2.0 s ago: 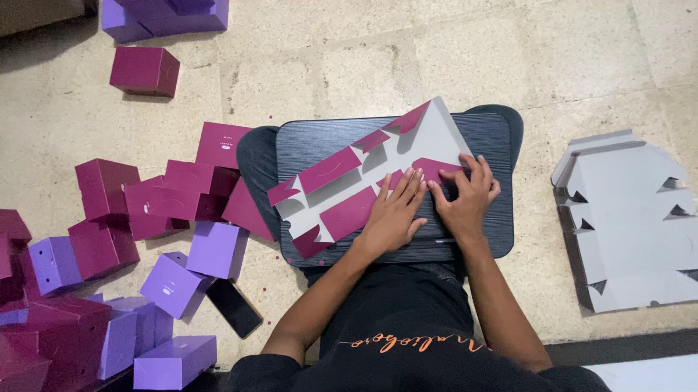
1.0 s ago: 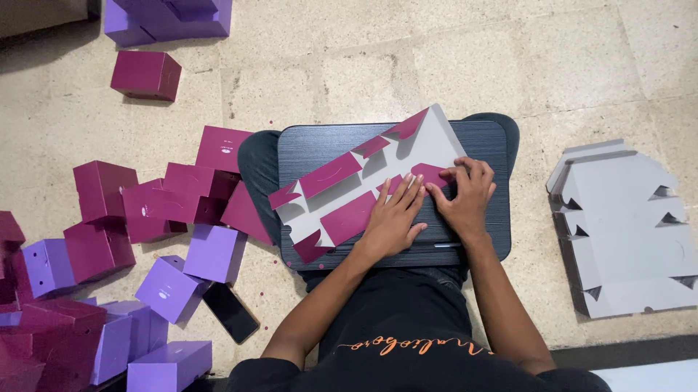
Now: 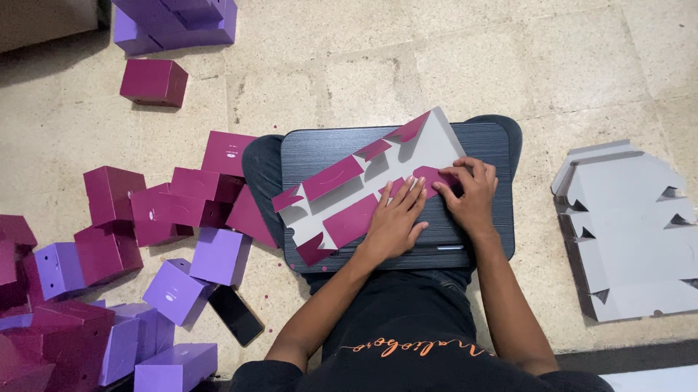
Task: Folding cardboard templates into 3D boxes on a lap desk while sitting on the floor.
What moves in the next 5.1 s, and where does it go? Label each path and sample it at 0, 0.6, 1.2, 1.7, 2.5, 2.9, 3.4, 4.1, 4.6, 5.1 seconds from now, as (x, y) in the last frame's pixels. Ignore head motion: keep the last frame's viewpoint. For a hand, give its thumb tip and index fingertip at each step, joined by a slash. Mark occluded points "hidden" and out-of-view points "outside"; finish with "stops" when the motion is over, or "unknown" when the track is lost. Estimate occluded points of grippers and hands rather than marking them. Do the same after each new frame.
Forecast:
maroon cardboard box template: (371, 186) (371, 187) (355, 174) (342, 152) (345, 149) (350, 145) (365, 142) stops
left hand: (427, 224)/(428, 191) (423, 218)/(428, 192) (420, 215)/(422, 189) (414, 213)/(409, 187) (415, 217)/(408, 186) (414, 218)/(410, 190) (408, 225)/(412, 199) (409, 228)/(416, 204) (399, 240)/(416, 223) (393, 251)/(406, 231)
right hand: (433, 182)/(443, 174) (444, 173)/(466, 150) (443, 185)/(446, 172) (416, 211)/(417, 203) (415, 207)/(430, 202) (421, 208)/(425, 170) (416, 212)/(425, 186) (426, 196)/(428, 186) (436, 184)/(431, 176) (447, 173)/(439, 165)

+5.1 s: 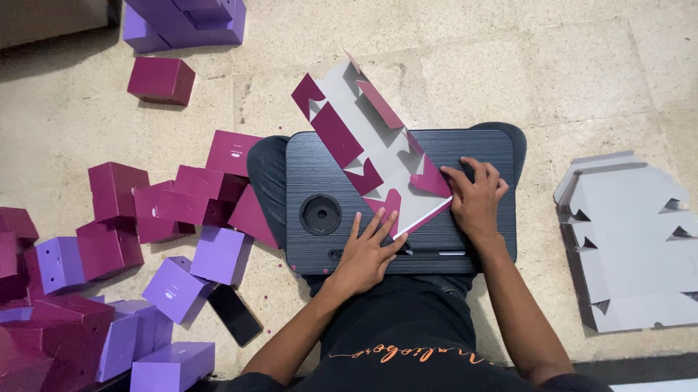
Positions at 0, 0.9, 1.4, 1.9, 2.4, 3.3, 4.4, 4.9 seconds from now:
maroon cardboard box template: (371, 148) (375, 139) (411, 151) (403, 139) (406, 141) (409, 142) (414, 137) (418, 134)
left hand: (396, 256)/(409, 236) (445, 254)/(455, 222) (358, 193)/(345, 166) (366, 168)/(363, 167) (365, 165)/(362, 175) (371, 173)/(370, 181) (337, 167)/(317, 147) (368, 173)/(350, 172)
right hand: (451, 180)/(443, 171) (444, 194)/(453, 169) (450, 194)/(457, 180) (441, 174)/(437, 170) (428, 171)/(431, 161) (419, 174)/(417, 169) (419, 177)/(407, 163) (418, 177)/(405, 162)

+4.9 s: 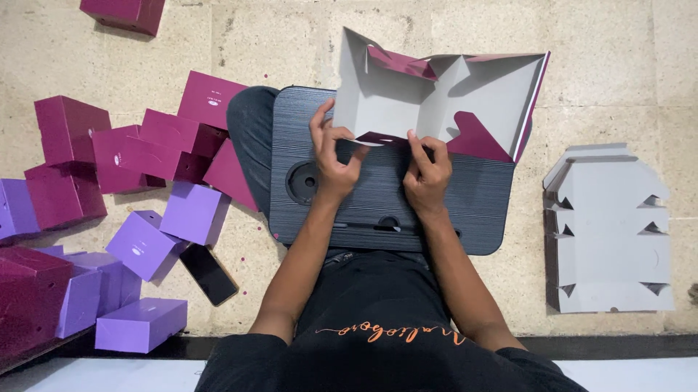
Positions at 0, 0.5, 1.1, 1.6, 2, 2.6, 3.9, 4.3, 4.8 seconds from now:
maroon cardboard box template: (431, 101) (444, 107) (428, 74) (400, 124) (403, 119) (377, 93) (357, 117) (359, 119) (360, 104)
left hand: (370, 141)/(351, 138) (384, 145)/(386, 131) (405, 169)/(407, 151) (429, 196)/(440, 175) (413, 143)/(429, 104) (364, 113)/(367, 117) (383, 167)/(381, 162) (380, 165)/(381, 161) (386, 166)/(388, 162)
right hand: (421, 149)/(410, 132) (412, 155)/(397, 143) (418, 153)/(426, 128) (452, 144)/(463, 129) (457, 146)/(460, 133) (466, 156)/(468, 132) (417, 162)/(414, 150) (441, 157)/(436, 146) (406, 164)/(404, 154)

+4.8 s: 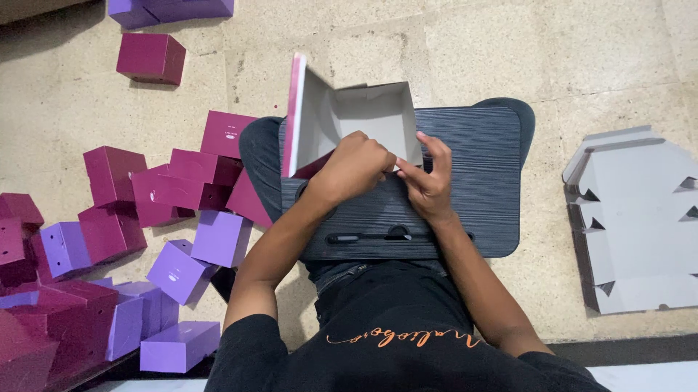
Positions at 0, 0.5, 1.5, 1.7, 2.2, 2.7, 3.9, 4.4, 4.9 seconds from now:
maroon cardboard box template: (349, 120) (359, 130) (393, 106) (393, 104) (384, 136) (369, 167) (371, 164) (373, 161) (376, 153)
left hand: (382, 175)/(383, 171) (389, 207)/(397, 187) (378, 171)/(385, 160) (389, 174)/(385, 165) (345, 149)/(325, 147) (334, 142)/(338, 132) (335, 151)/(333, 137) (339, 157)/(335, 140) (351, 187)/(334, 149)
right hand: (398, 171)/(395, 162) (396, 174)/(398, 170) (391, 171)/(394, 170) (401, 173)/(405, 152) (437, 159)/(451, 131) (412, 155)/(427, 126) (424, 147)/(424, 115) (423, 148)/(420, 121) (419, 174)/(418, 156)

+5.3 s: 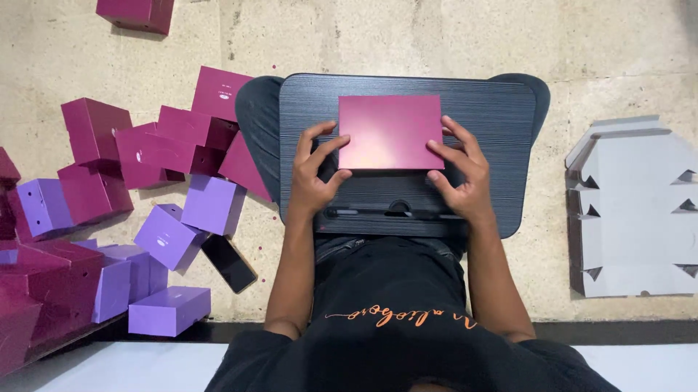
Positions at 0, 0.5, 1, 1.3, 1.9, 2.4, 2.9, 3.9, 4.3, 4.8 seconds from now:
maroon cardboard box template: (389, 133) (390, 136) (396, 138) (409, 136) (297, 100) (146, 129) (159, 135) stops
flat grey and maroon box template: (637, 209) (637, 209) (637, 209) (637, 209) (637, 209) (637, 209) (637, 209) (637, 209) outside (695, 222)
left hand: (354, 173)/(349, 137) (353, 165)/(349, 141) (362, 155)/(326, 117) (363, 162)/(346, 122) (242, 160)/(229, 141) (130, 173)/(121, 177) (204, 164)/(158, 173) (346, 143)/(341, 121) (342, 141)/(335, 122) (341, 142)/(335, 123)
right hand: (429, 172)/(429, 144) (424, 168)/(425, 146) (420, 160)/(452, 114) (429, 164)/(450, 122) (441, 178)/(426, 126) (441, 175)/(423, 129) (441, 171)/(419, 139) (590, 200)/(641, 204) (570, 215)/(612, 209) (583, 221)/(609, 208)

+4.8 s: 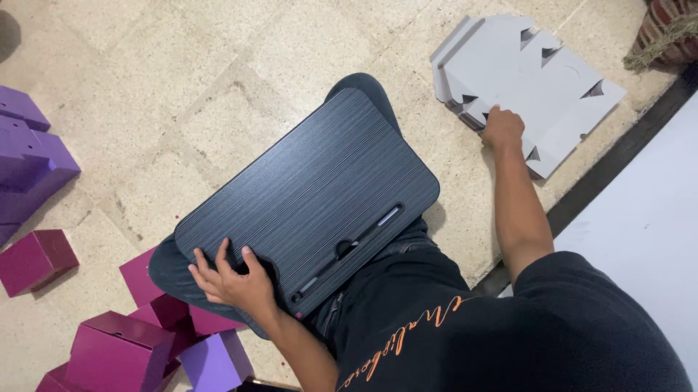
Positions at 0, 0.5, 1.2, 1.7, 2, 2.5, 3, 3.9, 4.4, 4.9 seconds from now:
flat grey and maroon box template: (529, 91) (527, 92) (527, 93) (524, 93) (472, 73) (263, 168) (237, 251) (221, 271) (215, 270) (224, 260)
left hand: (247, 250)/(229, 242) (246, 251)/(228, 242) (246, 251)/(228, 242) (244, 251)/(227, 244) (243, 253)/(224, 246) (192, 296)/(175, 288) (295, 250)/(276, 230) (335, 228)/(291, 197) (339, 216)/(314, 196) (349, 208)/(316, 197)
right hand: (489, 130)/(498, 106) (484, 131)/(492, 114) (485, 138)/(487, 113) (512, 117)/(510, 117) (552, 72)/(548, 68) (350, 204)/(328, 207) (340, 186)/(341, 155) (319, 220)/(308, 215) (343, 204)/(346, 201) (329, 179)/(335, 176)

